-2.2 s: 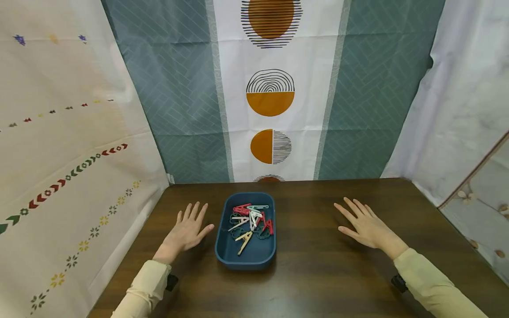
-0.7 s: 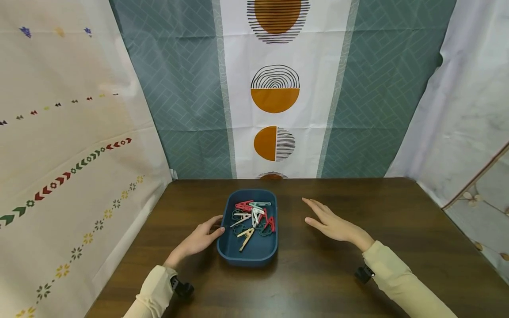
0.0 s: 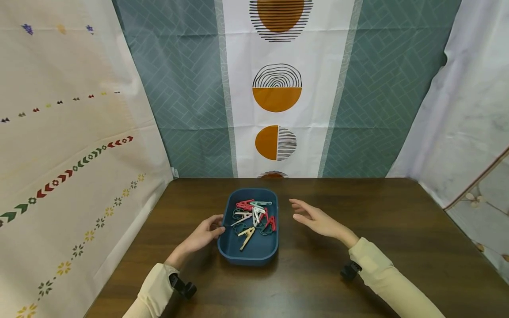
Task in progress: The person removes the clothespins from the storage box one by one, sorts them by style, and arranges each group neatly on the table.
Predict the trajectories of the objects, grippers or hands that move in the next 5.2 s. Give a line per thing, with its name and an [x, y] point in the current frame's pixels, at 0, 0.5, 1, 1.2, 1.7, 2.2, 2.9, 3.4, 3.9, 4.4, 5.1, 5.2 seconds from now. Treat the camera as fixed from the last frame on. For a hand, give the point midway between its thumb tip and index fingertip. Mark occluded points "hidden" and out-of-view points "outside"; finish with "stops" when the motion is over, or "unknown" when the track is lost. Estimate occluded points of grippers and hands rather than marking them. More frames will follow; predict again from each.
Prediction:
white clothespin: [258, 210] [258, 210] [258, 210] [258, 210] [258, 210] [258, 210] [259, 211] [259, 206] [265, 203] [283, 203] [303, 205] [305, 205]
right hand: [290, 209] [277, 204] [263, 205] [259, 206] [255, 212] [252, 214] [253, 213] [256, 207] [268, 208] [284, 209] [301, 212] [303, 212]

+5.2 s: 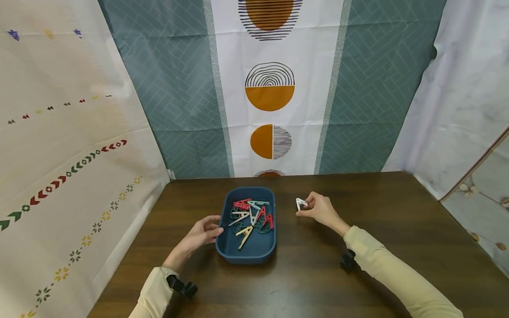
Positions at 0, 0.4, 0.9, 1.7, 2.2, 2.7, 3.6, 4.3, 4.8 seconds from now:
right hand: [299, 210] [301, 213] [300, 211] [277, 202] [265, 205] [248, 218] [238, 232] [243, 238] [243, 244]

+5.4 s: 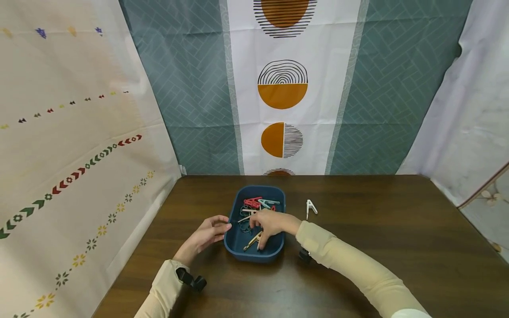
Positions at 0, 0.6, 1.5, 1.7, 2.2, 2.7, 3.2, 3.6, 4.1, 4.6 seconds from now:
pale yellow clothespin: [255, 239] [253, 239] [260, 217] [268, 214] [286, 208] [309, 206] [325, 205] stops
right hand: [252, 239] [248, 241] [258, 215] [266, 212] [285, 206] [308, 203] [324, 204] [324, 205] [320, 201] [312, 198]

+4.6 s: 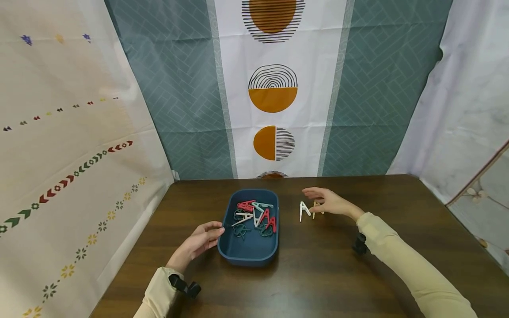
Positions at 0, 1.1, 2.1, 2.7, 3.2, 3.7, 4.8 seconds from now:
pinkish beige clothespin: [245, 216] [245, 216] [245, 216] [245, 216] [242, 224] [241, 231] [241, 231]
right hand: [305, 199] [269, 198] [243, 214] [240, 217] [242, 225] [239, 228] [240, 231]

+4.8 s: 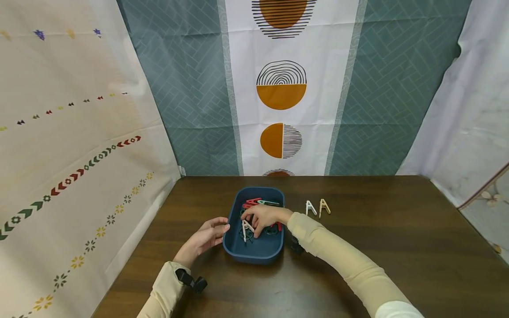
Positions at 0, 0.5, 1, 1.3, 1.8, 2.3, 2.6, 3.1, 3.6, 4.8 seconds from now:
pinkish beige clothespin: [247, 228] [246, 228] [249, 216] [256, 210] [265, 204] [285, 200] [294, 201] [310, 205] [327, 203] [337, 206]
right hand: [245, 228] [244, 229] [247, 216] [254, 210] [265, 204] [283, 200] [293, 201] [309, 204] [326, 203] [337, 205]

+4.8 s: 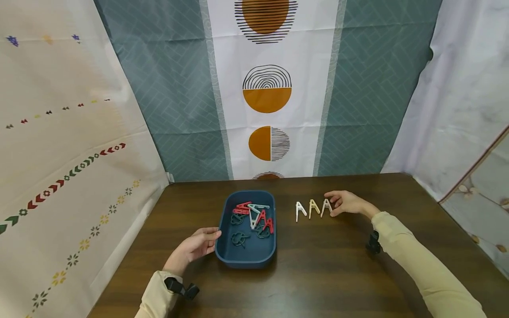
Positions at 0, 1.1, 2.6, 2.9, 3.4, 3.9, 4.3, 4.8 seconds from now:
pale gray-blue clothespin: [254, 221] [254, 221] [254, 221] [254, 221] [254, 221] [253, 222] [250, 221] [245, 226]
right hand: [326, 205] [290, 192] [256, 205] [253, 208] [249, 214] [249, 218] [247, 219] [243, 224]

